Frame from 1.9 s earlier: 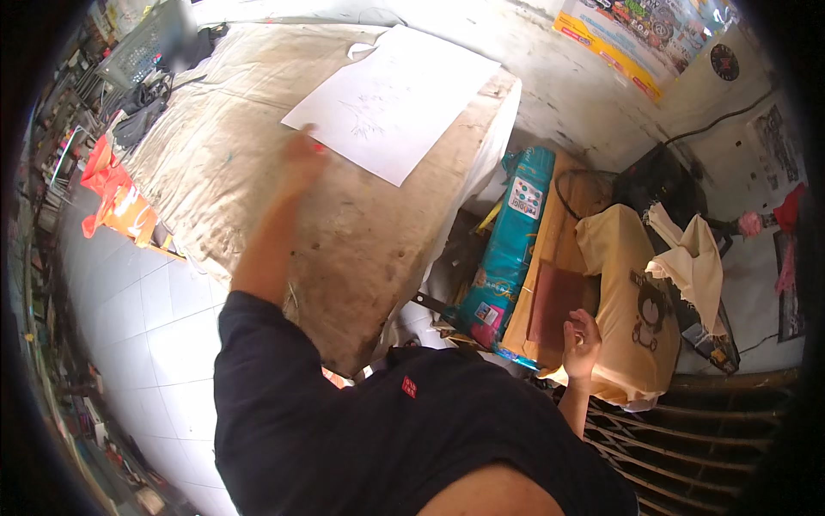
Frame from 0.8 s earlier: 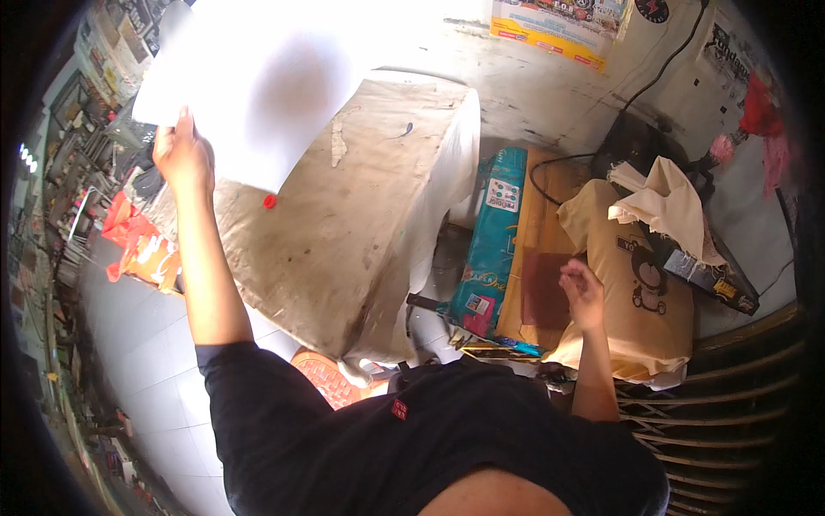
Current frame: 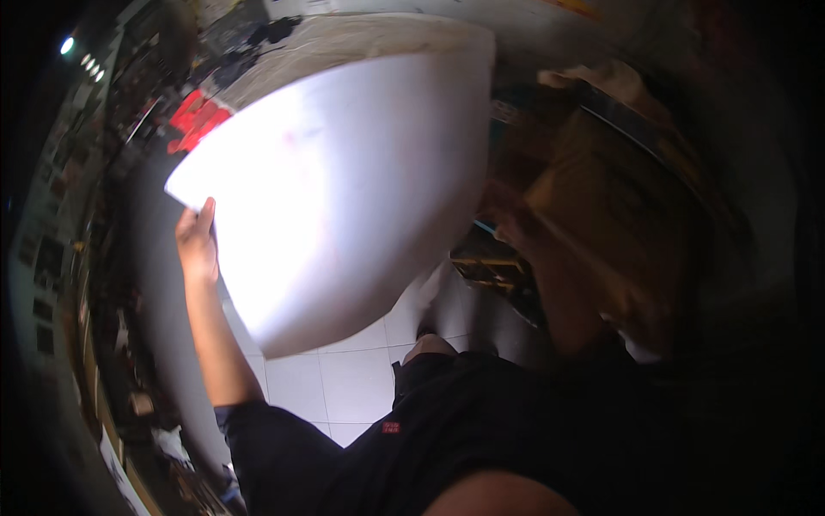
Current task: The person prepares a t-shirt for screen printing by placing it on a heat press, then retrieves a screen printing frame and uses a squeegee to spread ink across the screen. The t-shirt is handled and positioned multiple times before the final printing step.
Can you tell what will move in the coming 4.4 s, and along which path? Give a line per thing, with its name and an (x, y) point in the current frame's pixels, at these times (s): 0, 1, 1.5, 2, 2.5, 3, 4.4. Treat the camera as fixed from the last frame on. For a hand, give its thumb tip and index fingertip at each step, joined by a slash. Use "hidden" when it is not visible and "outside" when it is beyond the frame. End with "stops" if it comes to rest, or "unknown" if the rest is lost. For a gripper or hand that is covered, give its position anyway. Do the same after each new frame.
large white paper sheet: (342, 193) (568, 268) (612, 213) (606, 218) (603, 228) (581, 232) (581, 232)
left hand: (209, 202)/(214, 199) (485, 226)/(488, 220) (557, 148)/(552, 147) (539, 179)/(538, 173) (529, 189)/(518, 181) (526, 48)/(517, 40) (609, 91)/(622, 78)
right hand: (493, 193)/(479, 183) (640, 348)/(633, 343) (680, 258)/(674, 258) (671, 265)/(673, 263) (674, 270)/(684, 269) (781, 180)/(787, 175) unknown

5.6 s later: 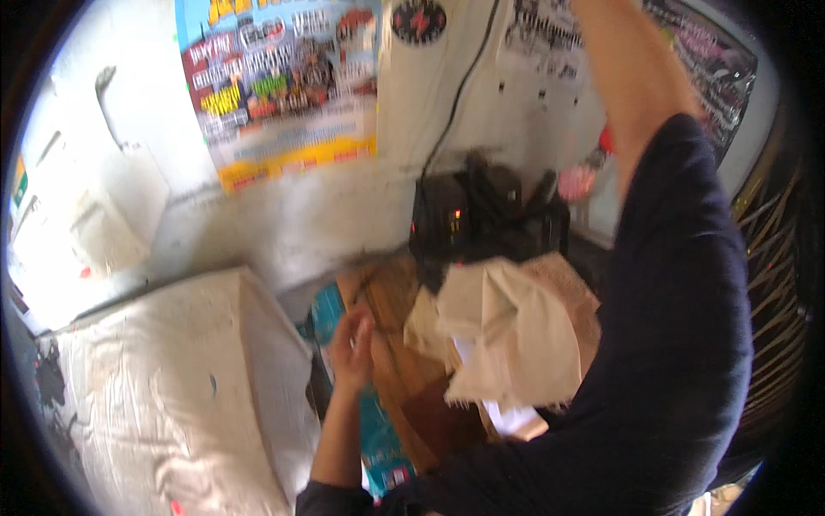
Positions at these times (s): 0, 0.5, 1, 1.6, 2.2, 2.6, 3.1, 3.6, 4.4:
heat press lid with rag-wrapped lever handle: (586, 170) (633, 174) (617, 306) (557, 326) (541, 317) (548, 314) (554, 308) stops
left hand: (367, 323)/(365, 312) (405, 375)/(403, 354) (711, 397)/(701, 349) (644, 358)/(626, 346) (655, 370)/(629, 372) (651, 368)/(629, 368) (646, 368)/(626, 366) (647, 366)/(626, 358) (644, 360)/(626, 346)
right hand: outside (651, 22)/(634, 30) (712, 300)/(709, 264) (642, 369)/(630, 356) (621, 378)/(620, 364) (620, 375)/(619, 360) (615, 379)/(614, 357) (618, 375)/(618, 355) (619, 371)/(618, 350)

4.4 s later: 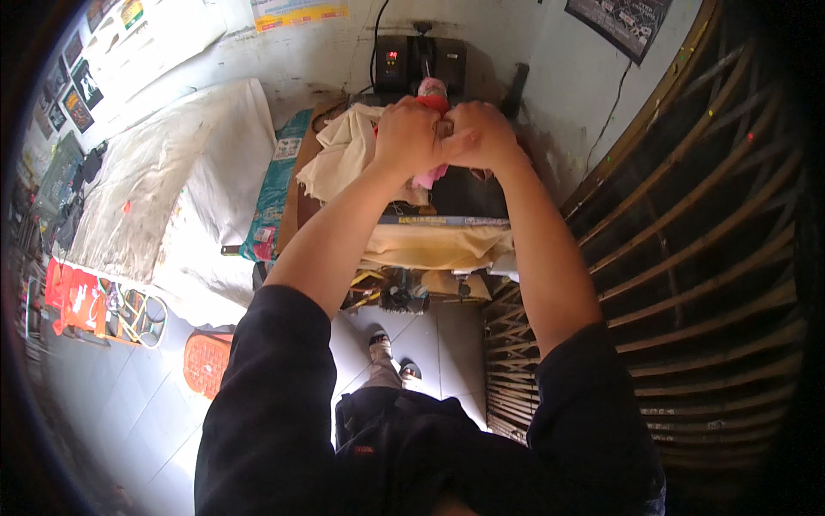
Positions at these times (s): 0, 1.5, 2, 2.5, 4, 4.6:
left hand: (466, 138)/(441, 111) (475, 140)/(434, 134) (470, 137)/(439, 122) (471, 136)/(435, 126) (472, 132)/(432, 128) (470, 140)/(433, 132)

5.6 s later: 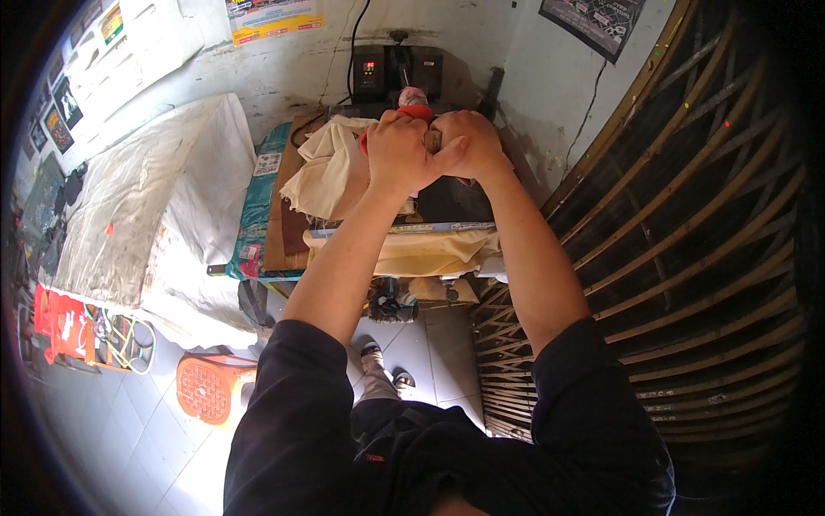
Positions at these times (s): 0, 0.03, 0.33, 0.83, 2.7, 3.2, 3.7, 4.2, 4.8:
heat press lid with rag-wrapped lever handle: (421, 124) (422, 125) (421, 121) (424, 108) (428, 97) stops
left hand: (462, 147)/(420, 143) (461, 147)/(420, 143) (460, 144)/(422, 138) (461, 123)/(426, 118) (217, 10)/(222, 5) (374, 227)/(356, 195) (376, 230)/(359, 197) (381, 235)/(362, 200) (359, 215)/(359, 203)
right hand: (431, 154)/(438, 142) (431, 154)/(438, 143) (432, 153)/(440, 141) (434, 136)/(442, 126) unknown

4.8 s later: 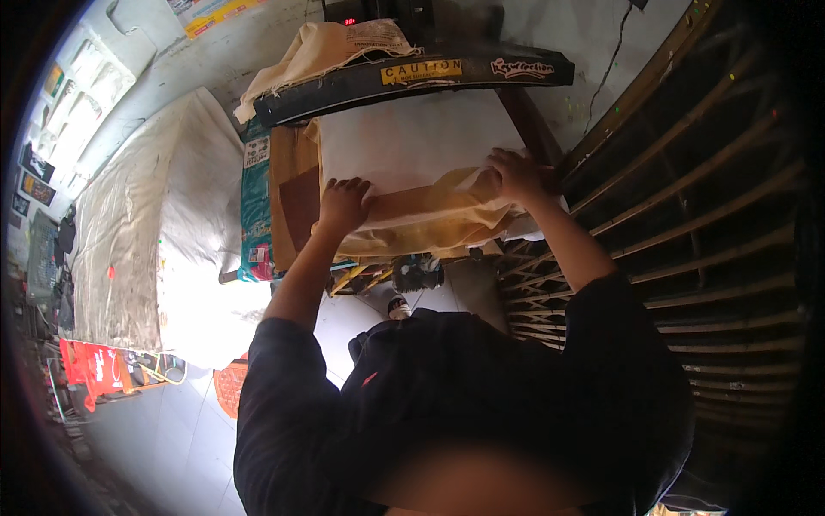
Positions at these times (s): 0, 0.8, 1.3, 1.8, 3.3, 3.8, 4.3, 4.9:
large white paper sheet: (415, 142) (429, 114) (423, 115) (449, 165) (452, 183) (431, 158) (419, 147) (421, 140)
left hand: (368, 198)/(365, 183) (342, 133)/(347, 128) (336, 135)/(341, 131) (397, 248)/(403, 237) (403, 239)/(404, 227) (351, 211)/(356, 206) (353, 204)/(354, 197) (296, 195)/(286, 184)
right hand: (494, 171)/(490, 159) (423, 181)/(428, 147) (407, 184)/(416, 144) (417, 232)/(413, 215) (555, 194)/(562, 195) (526, 152)/(527, 145) (514, 145)/(519, 127) (596, 91)/(605, 83)

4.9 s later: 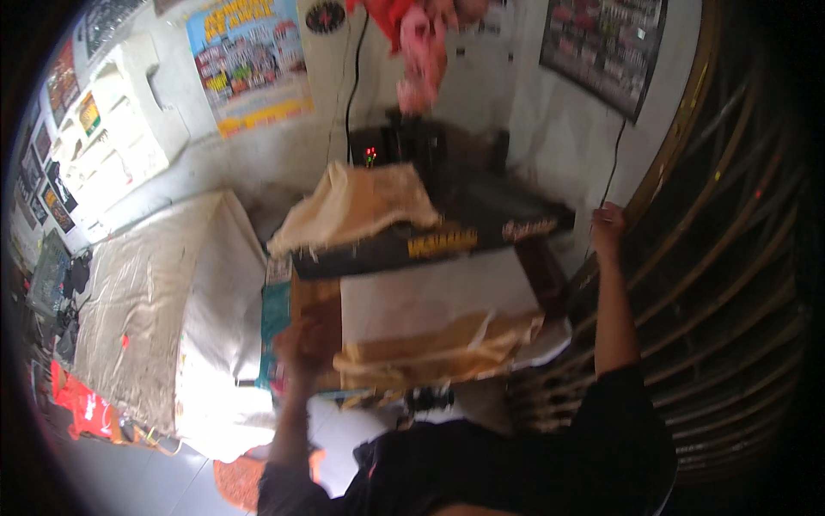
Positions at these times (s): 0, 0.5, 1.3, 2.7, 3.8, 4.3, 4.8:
heat press lid with rag-wrapped lever handle: (419, 32) (427, 13) (435, 255) stops
left hand: (320, 327)/(312, 316) (308, 26)/(289, 16) (512, 287)/(454, 268) (496, 265)/(450, 257) (496, 259)/(449, 257) (499, 262)/(451, 257) (504, 272)/(444, 256)
right hand: (593, 213)/(601, 203) outside (464, 308)/(457, 287) (455, 303)/(449, 263) (456, 303)/(450, 262) (455, 307)/(450, 266) (454, 303)/(448, 269)

